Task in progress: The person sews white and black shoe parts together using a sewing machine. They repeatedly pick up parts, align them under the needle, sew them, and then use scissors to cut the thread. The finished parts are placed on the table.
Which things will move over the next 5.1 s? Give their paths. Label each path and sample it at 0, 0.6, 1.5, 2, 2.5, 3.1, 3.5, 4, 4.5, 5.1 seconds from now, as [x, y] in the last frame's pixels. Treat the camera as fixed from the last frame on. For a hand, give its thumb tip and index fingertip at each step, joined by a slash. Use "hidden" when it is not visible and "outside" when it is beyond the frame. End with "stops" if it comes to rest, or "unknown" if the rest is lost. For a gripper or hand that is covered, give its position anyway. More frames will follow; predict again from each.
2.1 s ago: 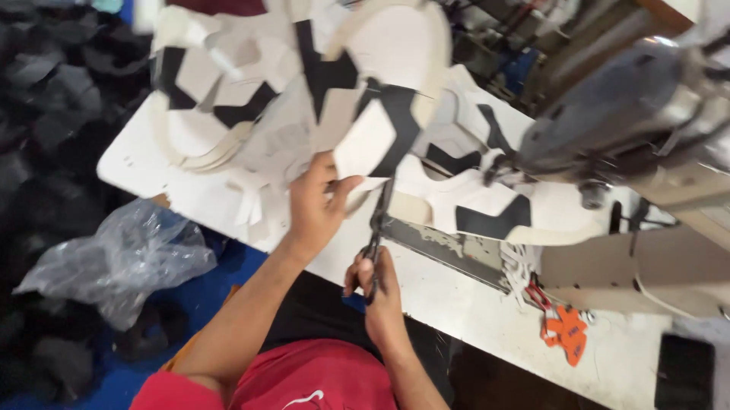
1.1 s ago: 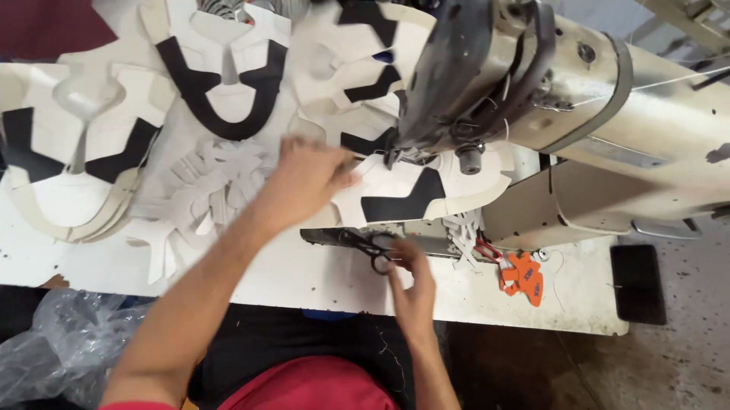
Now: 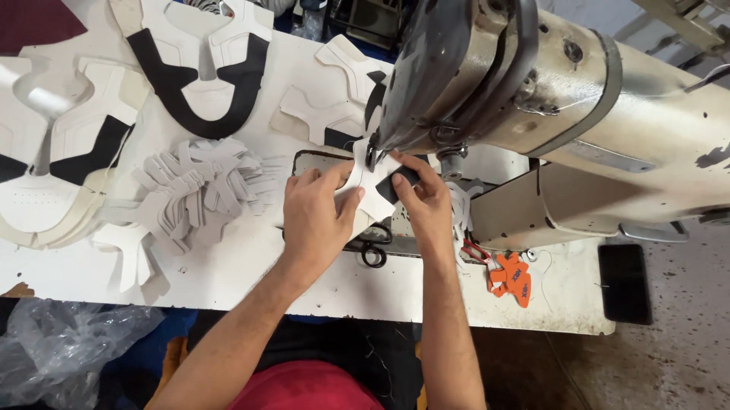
white shoe upper with cream trim: [386, 184] [390, 177] [397, 172] [395, 174] [413, 187] stops
white shoe upper with black toe trim: [200, 63] [200, 63] [200, 63] [200, 63] [204, 76] [101, 142] [309, 303] [347, 290] [340, 291] [339, 290]
left hand: [362, 192]/[354, 168] [361, 158]/[364, 143] [367, 177]/[368, 188] [351, 158]/[353, 164] [220, 77]/[172, 76] [137, 165]/[92, 119] [319, 323]/[320, 284] [4, 290]/[95, 212] outside/[83, 229] [66, 258]/[71, 245]
right hand: [394, 180]/[396, 157] [401, 174]/[404, 159] [399, 181]/[406, 157] [603, 229]/[630, 209] [561, 303]/[576, 283] [368, 294]/[359, 290] [402, 298]/[437, 274] [361, 285]/[373, 264] stops

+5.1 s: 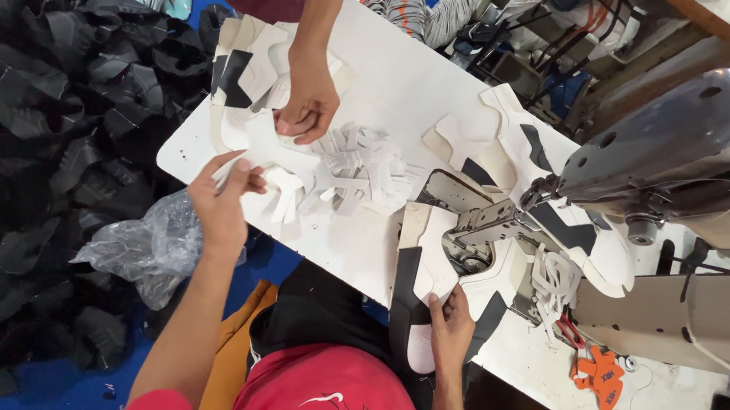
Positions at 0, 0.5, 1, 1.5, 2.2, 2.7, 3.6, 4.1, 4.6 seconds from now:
white shoe upper with black toe trim: [447, 285] [446, 285] [450, 283] [439, 278] [460, 274] [472, 280] [467, 278] stops
white Y-shaped overlay piece: [265, 148] [281, 125] [284, 121] [247, 137] [381, 225] [422, 245] [425, 250] stops
left hand: [244, 159]/[247, 152] [277, 173]/[269, 146] [281, 129]/[293, 112] [241, 149]/[227, 123] [363, 236]/[368, 218] [405, 249]/[411, 235] [406, 251]/[411, 237] [402, 256]/[404, 244] [414, 262]/[418, 242]
right hand: [434, 296]/[449, 281] [435, 296]/[451, 282] [435, 296]/[449, 282] [435, 293]/[446, 277] [447, 295]/[443, 277] [457, 296]/[443, 278] [444, 287]/[435, 283] [446, 291]/[439, 286] [445, 293]/[437, 288]

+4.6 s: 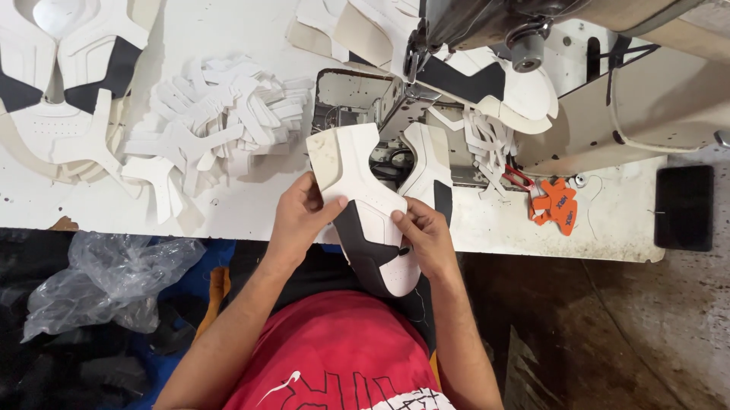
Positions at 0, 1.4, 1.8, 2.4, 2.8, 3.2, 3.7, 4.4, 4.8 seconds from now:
white shoe upper with black toe trim: [379, 205] [385, 215] [395, 214] [420, 191] [432, 177] [428, 162] [430, 140] [408, 140] [392, 139]
white Y-shaped overlay piece: [357, 182] [368, 203] [377, 200] [426, 147] [434, 133] [435, 110] [441, 89] stops
left hand: [344, 200]/[341, 175] [354, 173]/[353, 168] [365, 168]/[361, 167] [418, 107]/[417, 99] [422, 115]/[412, 100] [412, 103]/[413, 92] [414, 71]/[408, 59] [425, 114]/[405, 76] [424, 99]/[415, 61]
right hand: [394, 212]/[387, 210] [404, 235]/[402, 226] [408, 239]/[407, 232] [444, 212]/[439, 203] [450, 196]/[444, 191] [450, 174]/[441, 172] [458, 141]/[447, 144] [430, 138]/[418, 153] [431, 126]/[413, 140]

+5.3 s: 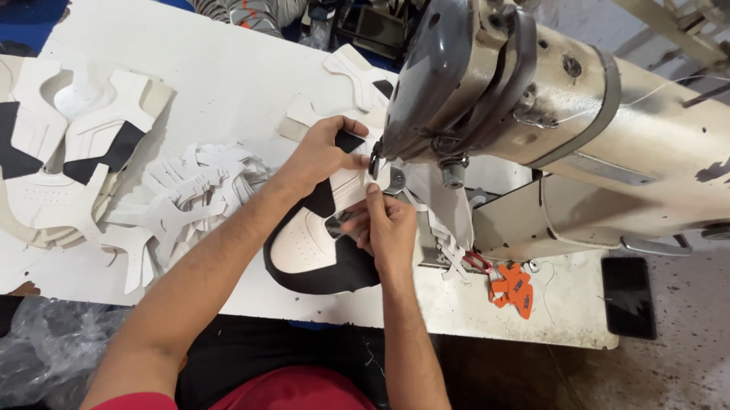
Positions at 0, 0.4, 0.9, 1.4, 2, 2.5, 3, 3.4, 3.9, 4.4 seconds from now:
black scissors: hidden hidden hidden hidden [357, 257] [296, 283] [285, 265] [332, 276] [378, 249] [378, 249]
white shoe upper with cream trim: hidden hidden hidden [353, 86] [339, 71] [212, 100] [216, 111] [324, 28] [353, 97] [353, 97]
white shoe upper with black toe trim: [331, 216] [373, 211] [381, 205] [376, 208] [376, 208] [376, 208] [376, 208] [376, 208] [389, 202] [387, 183]
white Y-shaped overlay piece: [371, 169] [347, 148] [354, 138] [322, 206] [322, 206] [322, 206] [322, 206] [322, 206] [377, 198] [374, 179]
left hand: [369, 162]/[362, 138] [346, 180]/[325, 159] [315, 169]/[300, 159] [371, 83]/[365, 85] [304, 76]/[295, 34] [222, 188]/[209, 174] [228, 201]/[209, 176] [306, 125]/[280, 72] [363, 232]/[354, 200] [366, 199]/[356, 169]
right hand: [372, 184]/[350, 210] [485, 215]/[494, 199] [584, 243]/[632, 230] [580, 246]/[633, 228] [380, 271]/[376, 262] [295, 332]/[289, 329] [265, 301]/[269, 312] [336, 304]/[348, 292] [401, 219]/[405, 193] [400, 195]/[405, 170]

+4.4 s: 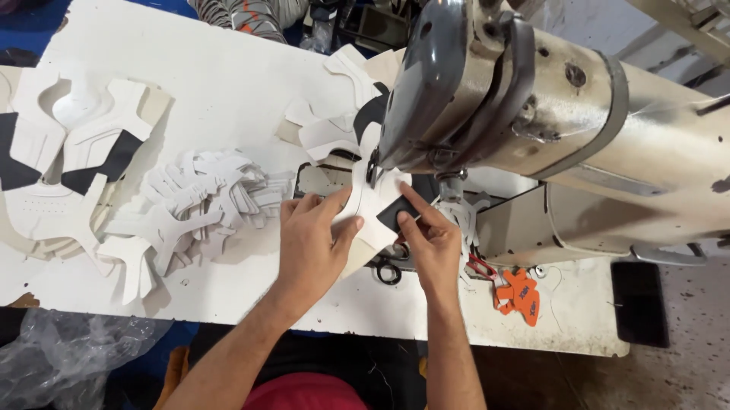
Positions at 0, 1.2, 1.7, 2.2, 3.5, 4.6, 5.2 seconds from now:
white shoe upper with black toe trim: [382, 207] [389, 191] [404, 199] [407, 197] [326, 176] stops
white Y-shaped overlay piece: [367, 205] [353, 180] [362, 169] [359, 148] [335, 156] stops
white shoe upper with cream trim: [57, 169] [57, 169] [57, 169] [57, 169] [60, 137] [363, 275] [360, 279]
white Y-shaped overlay piece: [78, 221] [78, 221] [78, 221] [78, 221] [78, 221] [78, 221] [160, 234]
left hand: [361, 221]/[350, 190] [374, 236]/[364, 239] [373, 199]/[374, 213] [369, 174]/[364, 194] [40, 165]/outside [180, 240]/[158, 215] [158, 239]/[153, 228]
right hand: [399, 214]/[404, 186] [397, 202]/[401, 188] [402, 211]/[413, 190] [598, 252]/[645, 259] [393, 288]/[385, 279] [360, 306]/[378, 282] [355, 303]/[364, 278]

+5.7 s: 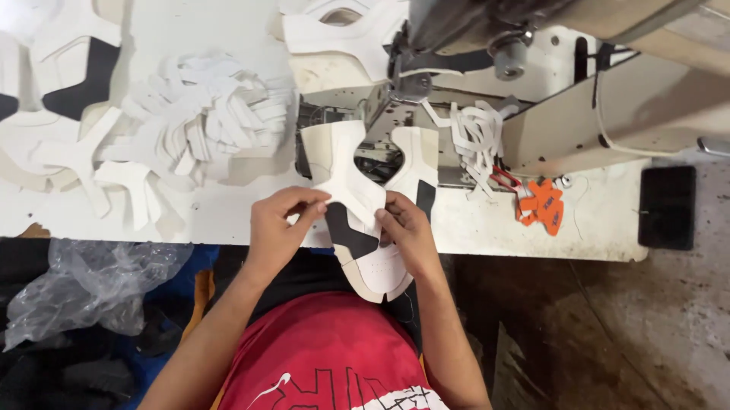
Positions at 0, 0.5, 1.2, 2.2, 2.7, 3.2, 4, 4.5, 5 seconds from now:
white shoe upper with cream trim: [367, 211] [368, 208] [370, 213] [373, 217] [369, 218] [376, 227] [394, 210] [404, 192] [406, 171]
white Y-shaped overlay piece: [346, 182] [345, 178] [347, 184] [348, 188] [345, 190] [357, 202] [394, 163] [409, 136] [414, 106]
left hand: [321, 204]/[325, 194] [324, 195]/[328, 184] [320, 197]/[326, 186] [355, 200]/[339, 171] [354, 203]/[336, 170] [343, 177]/[344, 165] [391, 126]/[389, 119] [408, 96]/[407, 82] [400, 101]/[398, 94]
right hand: [379, 211]/[372, 201] [387, 202]/[377, 196] [386, 207]/[377, 203] [388, 212]/[382, 209] [384, 217]/[379, 212] [392, 229]/[389, 225] [421, 210]/[416, 206] [431, 186]/[423, 187] [436, 158]/[427, 155]

